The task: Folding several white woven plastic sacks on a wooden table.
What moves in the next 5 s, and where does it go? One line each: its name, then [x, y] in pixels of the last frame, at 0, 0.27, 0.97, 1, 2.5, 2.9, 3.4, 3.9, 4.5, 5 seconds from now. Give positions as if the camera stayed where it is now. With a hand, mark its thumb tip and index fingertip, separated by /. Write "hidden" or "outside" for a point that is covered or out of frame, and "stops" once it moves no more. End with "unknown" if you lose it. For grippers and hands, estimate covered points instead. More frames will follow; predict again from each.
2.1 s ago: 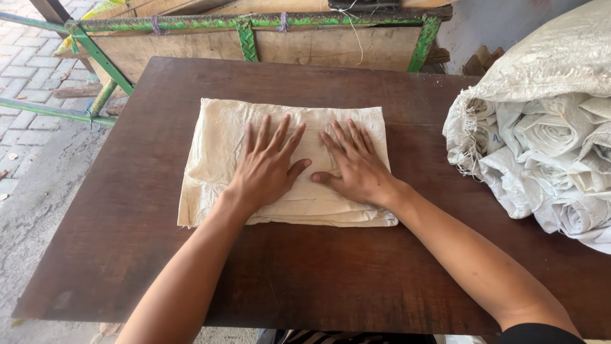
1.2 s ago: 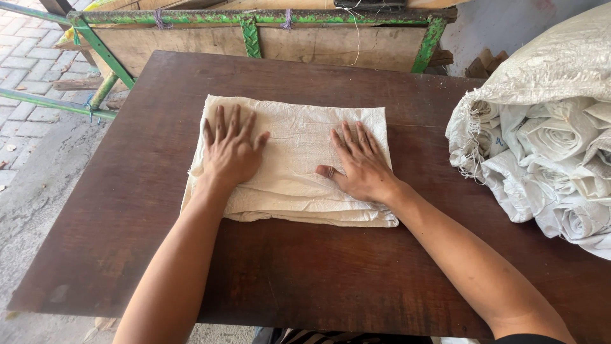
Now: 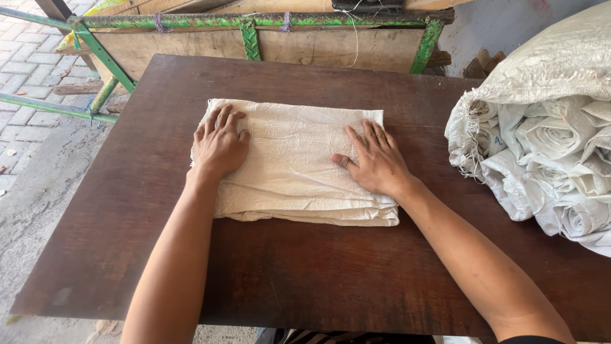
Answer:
large cream woven sack: [294, 162] [294, 162] [294, 162] [294, 162] [299, 157] [292, 147] [287, 146] [268, 133] [211, 119] [192, 113]
left hand: [245, 131]/[239, 111] [242, 128]/[240, 116] [246, 135]/[235, 123] [246, 135]/[235, 123] [232, 129]/[214, 131] [219, 124]/[200, 127] [254, 133]/[234, 104] [271, 149]/[248, 119] [230, 147]/[193, 113] [209, 141]/[174, 110]
right hand: [335, 157]/[349, 125] [337, 157]/[350, 125] [337, 158]/[348, 135] [336, 159]/[346, 138] [346, 149]/[352, 136] [349, 152]/[348, 138] [347, 153]/[343, 143] [346, 155]/[344, 140] [346, 152]/[345, 136] [344, 149]/[344, 133]

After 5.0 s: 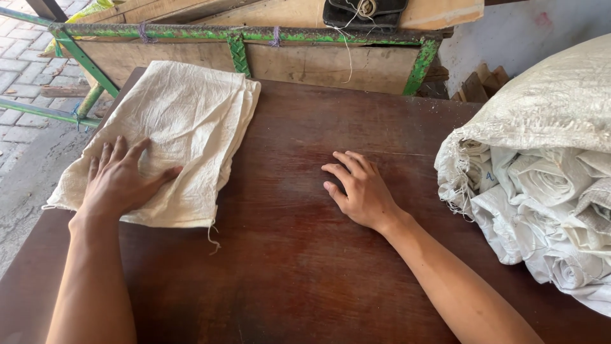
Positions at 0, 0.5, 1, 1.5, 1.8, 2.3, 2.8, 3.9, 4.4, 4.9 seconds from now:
large cream woven sack: [164, 143] [151, 135] [148, 133] [141, 132] [139, 132] [130, 130] [129, 136] stops
frayed white woven sack: [597, 199] [597, 199] [597, 199] [597, 199] [597, 199] [597, 199] [597, 199] [597, 199] [586, 191] [329, 227]
left hand: [182, 172]/[147, 137] [172, 161]/[133, 128] [216, 164]/[199, 128] [211, 169]/[196, 135] [204, 165]/[192, 133] [199, 157]/[186, 132] [206, 163]/[196, 135] [275, 213]/[274, 172] stops
right hand: [326, 185]/[326, 167] [326, 183]/[326, 165] [326, 183]/[327, 164] [328, 183]/[329, 165] [327, 184]/[328, 166] [328, 187]/[327, 168] [370, 188]/[368, 166] [603, 221]/outside [576, 231]/[596, 229] [314, 306]/[321, 302]

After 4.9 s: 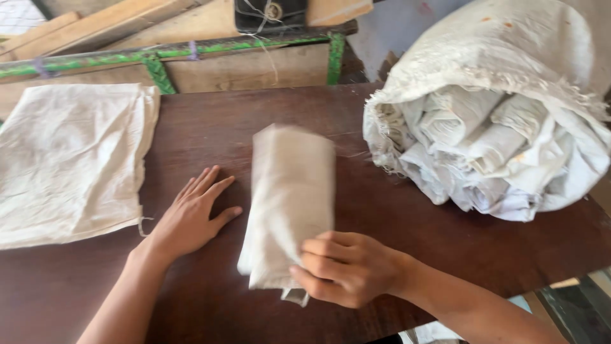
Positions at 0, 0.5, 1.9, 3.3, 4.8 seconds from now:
frayed white woven sack: [289, 205] [268, 155] [259, 157] [264, 166] [264, 145]
left hand: [237, 210]/[228, 174] [250, 199]/[255, 161] [248, 194]/[241, 160] [223, 191]/[208, 205] [192, 166]/[195, 166]
right hand: [291, 276]/[296, 270] [299, 213]/[304, 157] [330, 162]/[359, 123] [299, 196]/[296, 184] [330, 191]/[319, 156]

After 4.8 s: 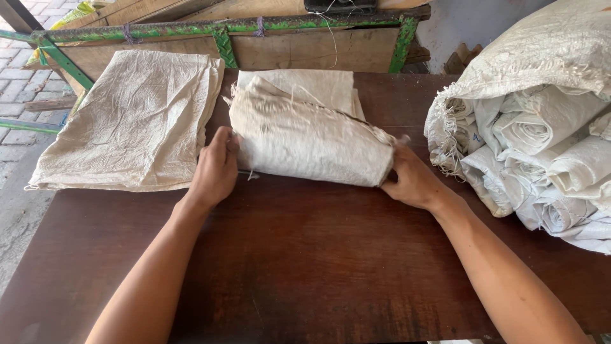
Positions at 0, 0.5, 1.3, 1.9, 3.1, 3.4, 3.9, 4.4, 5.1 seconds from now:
frayed white woven sack: [307, 129] [312, 147] [308, 149] [303, 159] stops
left hand: [234, 142]/[237, 142] [236, 149]/[230, 137] [251, 151]/[204, 108] [290, 180]/[283, 140] [292, 180]/[281, 139] [291, 179]/[279, 138] [269, 144]/[266, 136] [274, 160]/[281, 144] [310, 186]/[293, 148]
right hand: [369, 186]/[362, 147] [378, 167]/[371, 140] [358, 161]/[392, 110] [338, 185]/[333, 153] [309, 156]/[311, 120] [316, 154]/[319, 120] [313, 155]/[317, 119] [313, 158]/[317, 122] [310, 153]/[316, 122]

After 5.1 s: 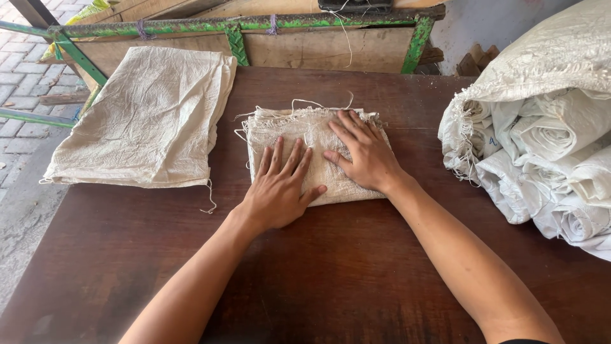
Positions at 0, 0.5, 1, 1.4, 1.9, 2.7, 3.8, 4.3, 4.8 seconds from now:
frayed white woven sack: [319, 157] [319, 157] [319, 157] [319, 157] [312, 167] [136, 109] [138, 114] [136, 117] [113, 102]
left hand: [324, 186]/[307, 147] [331, 192]/[311, 144] [289, 157]/[280, 141] [280, 153]/[243, 121] [268, 137]/[266, 135] [72, 130]/[66, 127] [99, 116]/[48, 89] [198, 143]/[161, 120] [160, 117]/[144, 96]
right hand: [324, 153]/[330, 121] [336, 151]/[338, 140] [340, 152]/[341, 141] [339, 152]/[341, 142] [339, 155]/[339, 150] [337, 152]/[335, 148] stops

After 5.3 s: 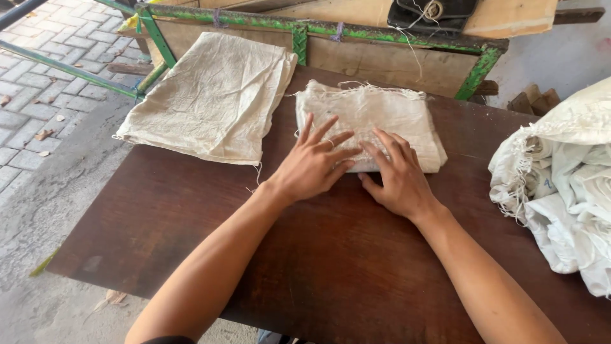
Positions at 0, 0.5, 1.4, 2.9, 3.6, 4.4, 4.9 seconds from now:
frayed white woven sack: [368, 127] [415, 113] [410, 99] stops
rolled white sack with green patch: outside outside outside outside outside outside [488, 195]
left hand: [350, 165]/[361, 146] [276, 116]/[261, 92] [259, 136]/[255, 114] [332, 174]/[337, 136] [329, 175]/[323, 138] [327, 175]/[321, 139] [331, 173]/[322, 133]
right hand: [361, 177]/[362, 141] [410, 154]/[421, 134] [400, 154]/[416, 128] outside outside [543, 171]/[536, 192] [385, 253]/[391, 256]

